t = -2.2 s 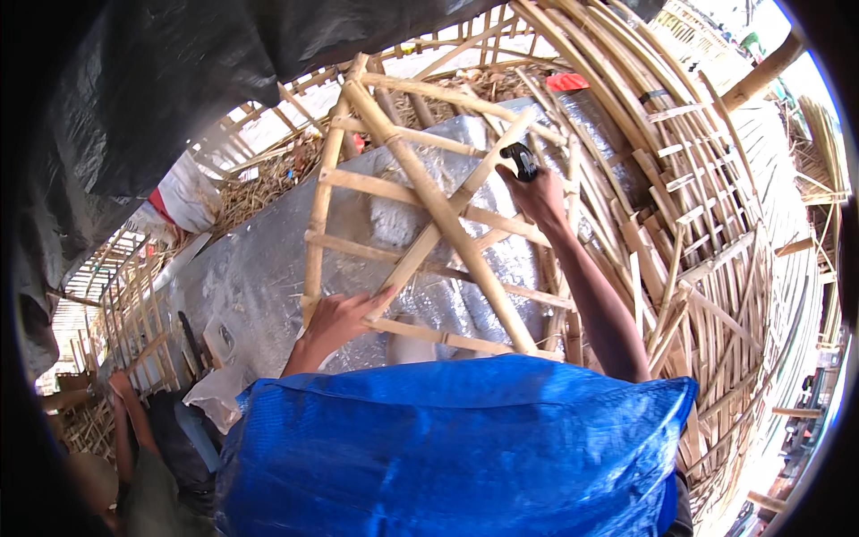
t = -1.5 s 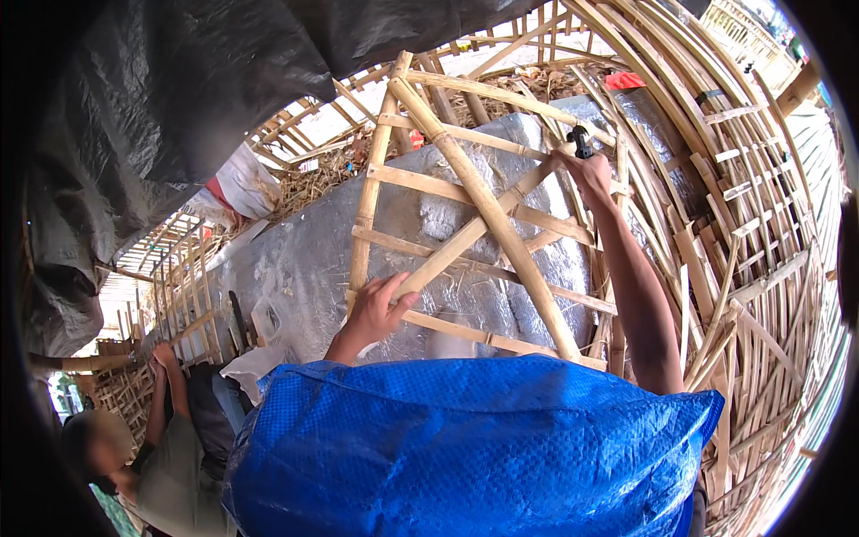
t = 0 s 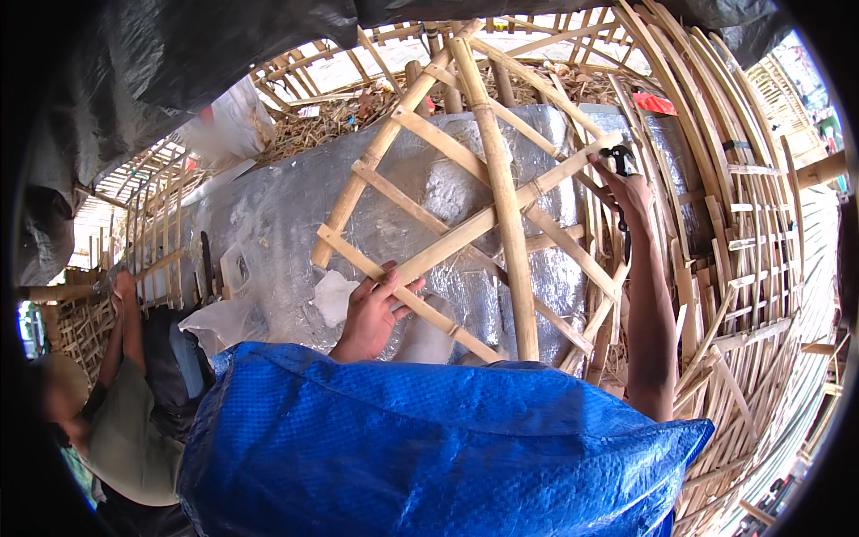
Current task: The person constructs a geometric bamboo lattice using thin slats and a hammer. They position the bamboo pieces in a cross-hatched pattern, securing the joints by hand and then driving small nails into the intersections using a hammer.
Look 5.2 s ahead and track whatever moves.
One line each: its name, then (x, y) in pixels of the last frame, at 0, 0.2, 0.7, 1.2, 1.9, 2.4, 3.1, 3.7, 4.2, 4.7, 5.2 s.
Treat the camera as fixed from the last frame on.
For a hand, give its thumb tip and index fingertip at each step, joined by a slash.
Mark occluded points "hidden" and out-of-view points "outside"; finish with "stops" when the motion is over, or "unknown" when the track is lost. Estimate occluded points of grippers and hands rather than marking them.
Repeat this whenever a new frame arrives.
bamboo lattice frame: (490, 222) (491, 203) (490, 202) (499, 210) (520, 204) (613, 136) (552, 191) (534, 237) (537, 237) (514, 243) (529, 237)
flat bamboo slat: (494, 215) (505, 207) (507, 208) (501, 214) (505, 215) (600, 86) (575, 183) (550, 234) (552, 234) (542, 237) (545, 238)
black multi-tool hammer: (621, 172) (628, 156) (630, 147) (640, 131) (659, 156) (764, 190) (695, 331) (654, 361) (653, 364) (650, 352) (649, 356)
left hand: (391, 273)/(399, 268) (389, 276)/(396, 271) (386, 285)/(392, 279) (389, 282)/(391, 274) (389, 267)/(392, 256) (426, 72)/(439, 67) (430, 94)/(432, 87) (437, 157)/(431, 145) (432, 164)/(425, 151) (410, 164)/(416, 151) (414, 149)/(418, 145)
right hand: (593, 161)/(609, 188) (601, 147)/(616, 173) (610, 130)/(611, 143) (619, 132)/(624, 142) (638, 145)/(639, 155) (757, 148)/(753, 163) (700, 296)/(691, 308) (659, 328)/(653, 334) (675, 329)/(659, 336) (656, 320)/(649, 330) (650, 326)/(642, 338)

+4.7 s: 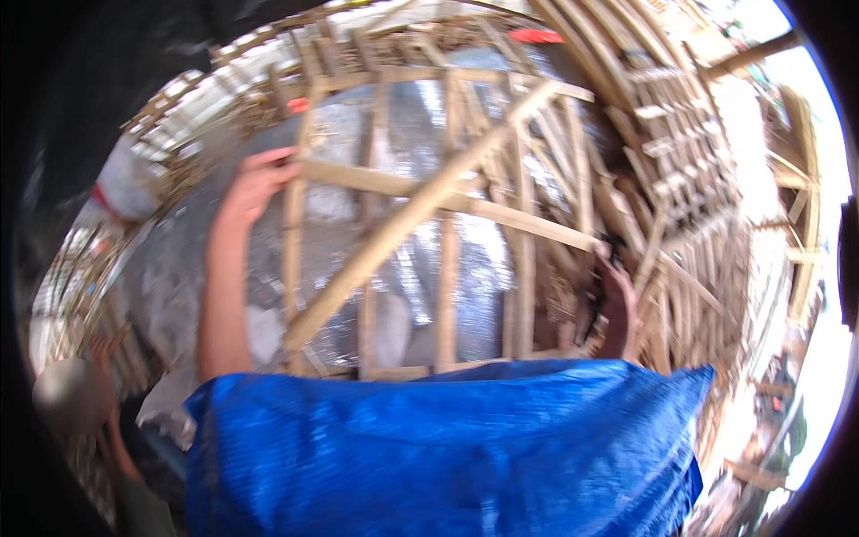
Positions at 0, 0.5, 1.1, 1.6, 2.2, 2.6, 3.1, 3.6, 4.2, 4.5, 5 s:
bamboo lattice frame: (423, 215) (443, 204) (437, 203) (431, 196) stops
flat bamboo slat: (450, 200) (453, 200) (450, 196) (450, 197) (454, 199) (449, 197) (448, 198) (448, 192) (464, 187) (470, 188) (470, 191)
left hand: (293, 168)/(297, 152) (293, 151)/(297, 144) (302, 143)/(305, 141) (316, 120)/(307, 147) (319, 126)/(317, 139) (315, 131)/(315, 141) (314, 130)/(314, 138) (313, 127)/(320, 134) (235, 190)/(227, 200) (261, 333)/(214, 322) (181, 331)/(176, 336)
right hand: (597, 248)/(592, 260) (592, 257)/(588, 269) (601, 257)/(593, 264) (588, 268)/(588, 272) (595, 271)/(597, 269) (595, 265)/(591, 264) (584, 260)/(585, 263) (589, 259)/(587, 265) stops

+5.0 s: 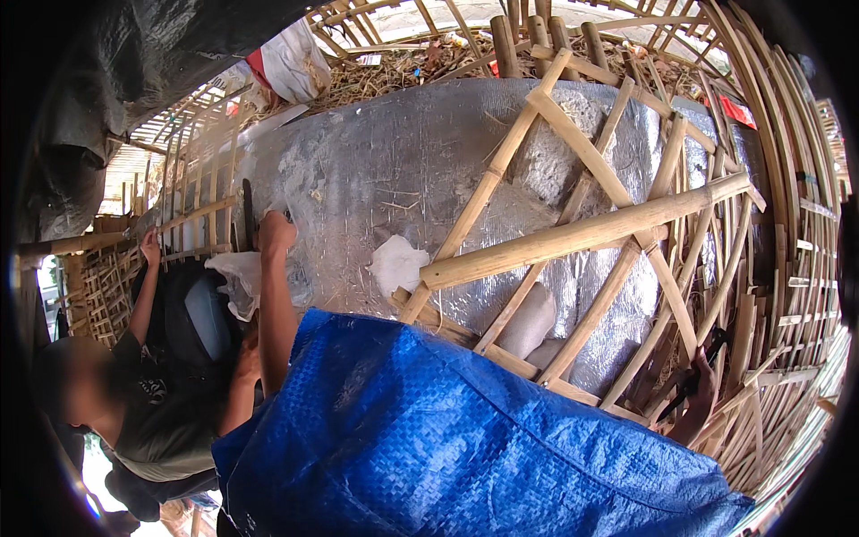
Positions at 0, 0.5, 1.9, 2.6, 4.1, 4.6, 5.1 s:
flat bamboo slat: (640, 231) (637, 232) (678, 279) (678, 279) (646, 218) (660, 232) (652, 225)
black multi-tool hammer: (695, 373) (694, 374) (741, 377) hidden (577, 141) (562, 137) (554, 138)
left hand: (296, 222)/(287, 223) (295, 222)/(288, 219) (455, 162)/(450, 164) (486, 133)/(476, 132) (377, 156)/(416, 176) (480, 351)/(480, 368) (526, 72)/(529, 65)
right hand: (702, 348)/(695, 349) (699, 348)/(694, 350) (735, 362)/(726, 357) outside/(728, 507) (561, 147)/(562, 126) (571, 147)/(564, 126) (569, 150)/(563, 124)

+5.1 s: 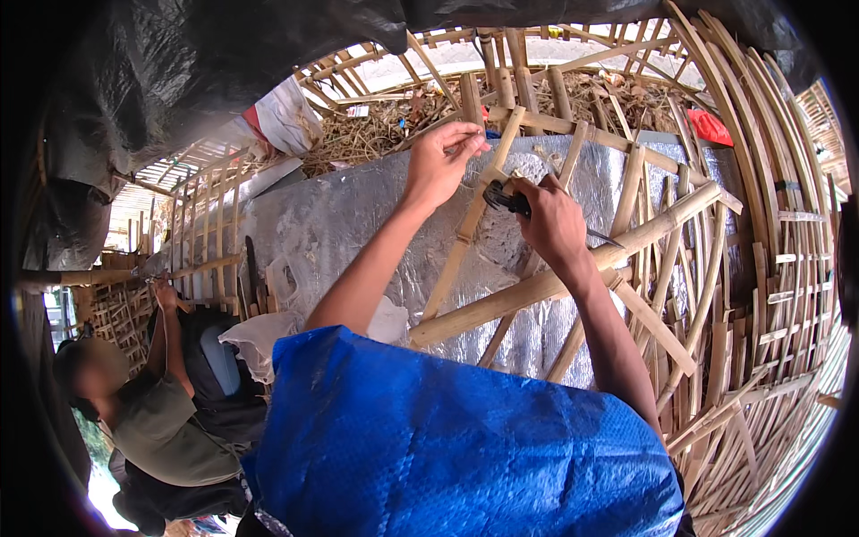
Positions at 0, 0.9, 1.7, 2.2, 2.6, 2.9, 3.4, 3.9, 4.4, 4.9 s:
flat bamboo slat: (608, 275) (591, 254) (588, 255) (589, 262) (597, 273) (600, 277) (595, 273) (564, 242) (586, 264) (592, 269)
black multi-tool hammer: (514, 203) (536, 198) (577, 213) (593, 234) (602, 243) (606, 241) (566, 202) (539, 189) (610, 184) (618, 189)
left hand: (483, 145)/(487, 137) (493, 175)/(493, 168) (489, 174)/(488, 167) (494, 176)/(490, 170) (502, 180)/(499, 174) stops
right hand: (529, 212)/(521, 189) (531, 213)/(525, 183) (564, 225)/(584, 208) (586, 259)/(604, 245) (591, 269)/(611, 253) (595, 261)/(612, 253) (562, 230)/(565, 201) (539, 214)/(548, 205) (628, 165)/(592, 163) (645, 162)/(617, 167)

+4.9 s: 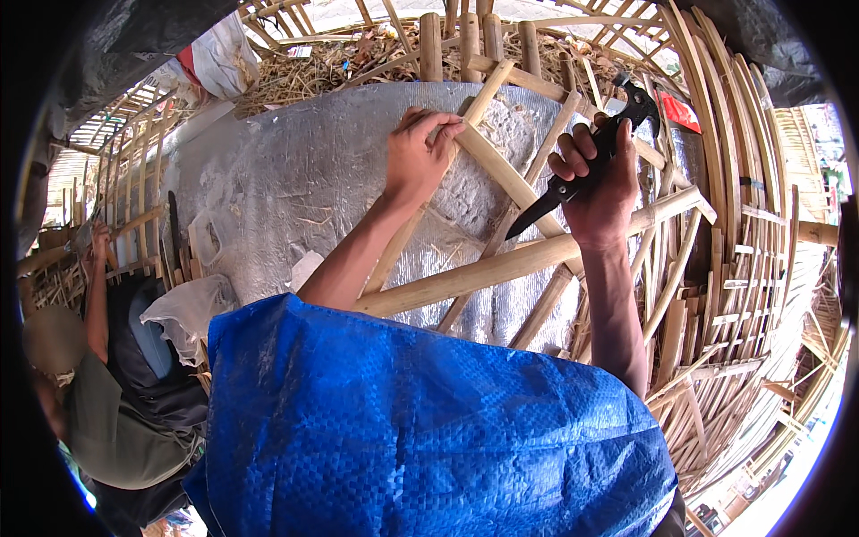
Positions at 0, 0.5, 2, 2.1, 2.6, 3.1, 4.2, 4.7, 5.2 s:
flat bamboo slat: (553, 231) (553, 230) (553, 232) (556, 232) (555, 232) (552, 234) (556, 231) (550, 228) (517, 193)
black multi-tool hammer: (600, 148) (606, 163) (605, 167) (608, 168) (607, 161) (592, 152) (581, 159) (557, 143) (525, 146)
right hand: (634, 125)/(602, 125) (654, 131)/(619, 142) (651, 139)/(622, 152) (656, 138)/(622, 149) (644, 130)/(611, 142) (620, 141)/(578, 151) (636, 129)/(580, 139) (536, 149)/(558, 118) (511, 162)/(521, 144)

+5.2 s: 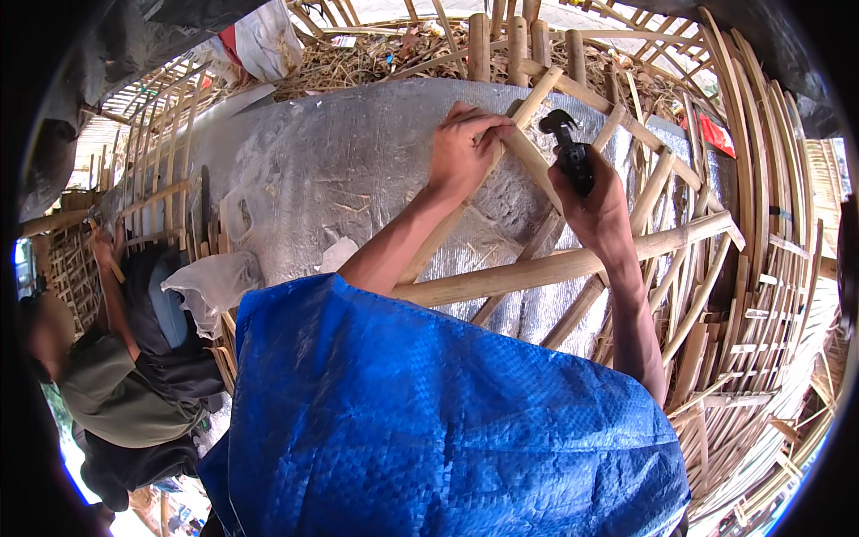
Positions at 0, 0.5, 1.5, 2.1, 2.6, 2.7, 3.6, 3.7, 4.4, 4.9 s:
flat bamboo slat: (558, 201) (540, 169) (533, 165) (529, 158) (528, 156) (533, 161) (552, 180) (558, 183) (559, 182) (580, 215)
black multi-tool hammer: (572, 156) (563, 140) (553, 134) (540, 139) (543, 138) (552, 138) (560, 125) (578, 123) (570, 146) (550, 110)
left hand: (501, 131)/(510, 122) (508, 128)/(513, 122) (506, 125)/(510, 120) (514, 127)/(515, 123) (511, 129)/(508, 118) (516, 135)/(509, 118) (535, 148)/(486, 136) (536, 147)/(488, 136) stops
right hand: (557, 170)/(568, 153) (542, 158)/(554, 148) (541, 150)/(547, 145) (543, 146)/(554, 149) (541, 147)/(549, 153) (544, 147)/(551, 153) (551, 141)/(562, 157) (549, 144)/(561, 158) (551, 159)/(566, 157) (520, 131)/(552, 126)

